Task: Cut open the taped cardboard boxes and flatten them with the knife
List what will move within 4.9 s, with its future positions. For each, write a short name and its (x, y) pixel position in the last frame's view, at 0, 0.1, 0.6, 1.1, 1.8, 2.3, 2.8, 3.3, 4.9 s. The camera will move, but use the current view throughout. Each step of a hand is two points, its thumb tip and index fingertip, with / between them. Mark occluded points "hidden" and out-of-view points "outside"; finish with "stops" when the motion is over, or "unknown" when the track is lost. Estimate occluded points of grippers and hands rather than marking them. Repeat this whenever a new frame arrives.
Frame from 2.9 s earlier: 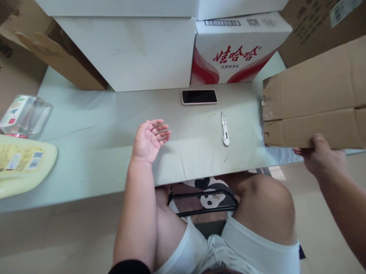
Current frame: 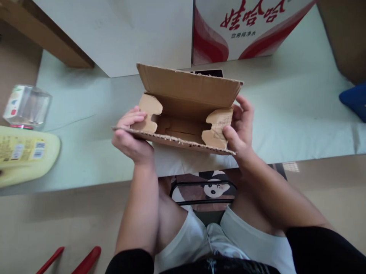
small brown cardboard box: (184, 113) (195, 113) (206, 127) (263, 168) (257, 168) (257, 134) (307, 182) (323, 185) (314, 176)
left hand: (112, 131)/(144, 120) (135, 115)/(145, 109) (145, 115)/(147, 107) (182, 149)/(186, 137) unknown
right hand: (223, 129)/(233, 96) (231, 129)/(233, 104) (232, 134)/(225, 124) (263, 140)/(252, 142) (265, 146)/(236, 130) (269, 154)/(250, 130) (263, 153)/(243, 143) (234, 125)/(231, 120) unknown

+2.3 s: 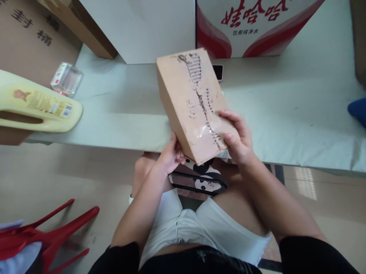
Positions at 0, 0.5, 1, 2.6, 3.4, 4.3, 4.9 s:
small brown cardboard box: (192, 105) (190, 118) (194, 119) (196, 117) (196, 116) (193, 120) (190, 119)
white utility knife: (222, 102) (222, 102) (222, 102) hidden (234, 161) (278, 124) (253, 118)
left hand: (177, 132)/(189, 139) (192, 158)/(200, 139) (188, 159)/(199, 140) (208, 159)/(203, 134) (208, 158)/(204, 133) (201, 161)/(202, 141) (192, 151)/(196, 133)
right hand: (223, 136)/(215, 116) (218, 135)/(210, 128) (218, 117)/(217, 113) unknown

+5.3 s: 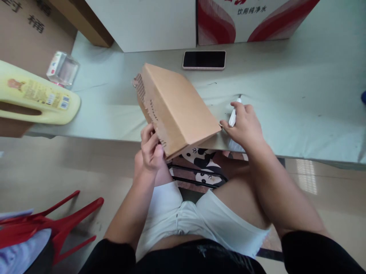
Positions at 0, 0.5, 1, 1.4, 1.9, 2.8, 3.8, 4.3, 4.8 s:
small brown cardboard box: (174, 110) (177, 105) (175, 104) (178, 104) (180, 105) (182, 105) (190, 103) (189, 103) (186, 109)
white utility knife: (234, 113) (234, 103) (233, 95) stops
left hand: (161, 146)/(165, 134) (147, 126)/(152, 128) (146, 128)/(148, 126) (146, 128)/(144, 128) (141, 129)/(145, 121) (138, 128)/(147, 127) (148, 129)/(148, 128) (153, 104)/(163, 104) (138, 102)/(147, 103)
right hand: (222, 122)/(230, 104) (214, 126)/(229, 105) (218, 123)/(213, 107) (221, 113)/(226, 108) (222, 113)/(222, 115) (214, 120)/(216, 132) (224, 116)/(223, 124) (229, 110)/(232, 127) (234, 101)/(237, 118)

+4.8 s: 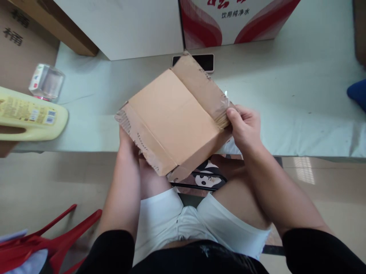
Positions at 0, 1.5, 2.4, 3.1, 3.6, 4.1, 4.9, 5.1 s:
small brown cardboard box: (177, 118) (175, 83) outside outside stops
small brown cardboard box: hidden (46, 34) (46, 34) (46, 34) (46, 34) (34, 25) (159, 99) (173, 96)
right hand: (225, 107)/(230, 124) (215, 103)/(219, 104) (320, 123)/(336, 127) (258, 68)/(258, 66) (132, 69)/(132, 70) (38, 65)/(32, 62) (178, 107)/(182, 83) (189, 106)/(206, 68)

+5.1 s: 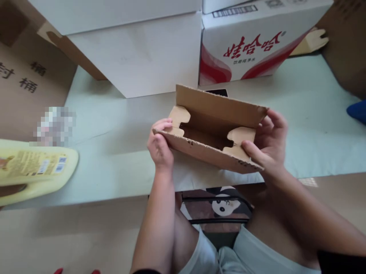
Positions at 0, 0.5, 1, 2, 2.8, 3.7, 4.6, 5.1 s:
small brown cardboard box: (210, 129) (215, 139) (199, 129) (209, 129) (205, 127) (209, 126) (210, 123) (211, 123)
white utility knife: (254, 142) (254, 142) (254, 142) (254, 142) (251, 135) (275, 174) (240, 177) (249, 178)
left hand: (153, 134)/(173, 127) (176, 125)/(184, 118) (150, 126)/(156, 117) unknown
right hand: (241, 142)/(266, 111) (252, 154)/(242, 146) (253, 142)/(243, 121) (241, 149)/(239, 142) (254, 135)/(252, 128) (255, 196)/(262, 192) (239, 184)/(234, 180) (242, 179)/(236, 179)

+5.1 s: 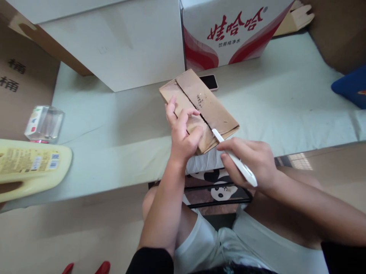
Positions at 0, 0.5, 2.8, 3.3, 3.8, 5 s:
small brown cardboard box: (199, 110) (197, 110) (194, 106) (193, 123) (175, 122) outside
white utility knife: (233, 156) (284, 122) hidden hidden (235, 104) (235, 104)
left hand: (195, 127)/(197, 117) (193, 128)/(201, 132) unknown
right hand: (223, 154)/(218, 155) (269, 133)/(248, 125) (224, 116)/(221, 122) (239, 117)/(230, 118) (248, 102)/(246, 99) (351, 57)/(358, 58)

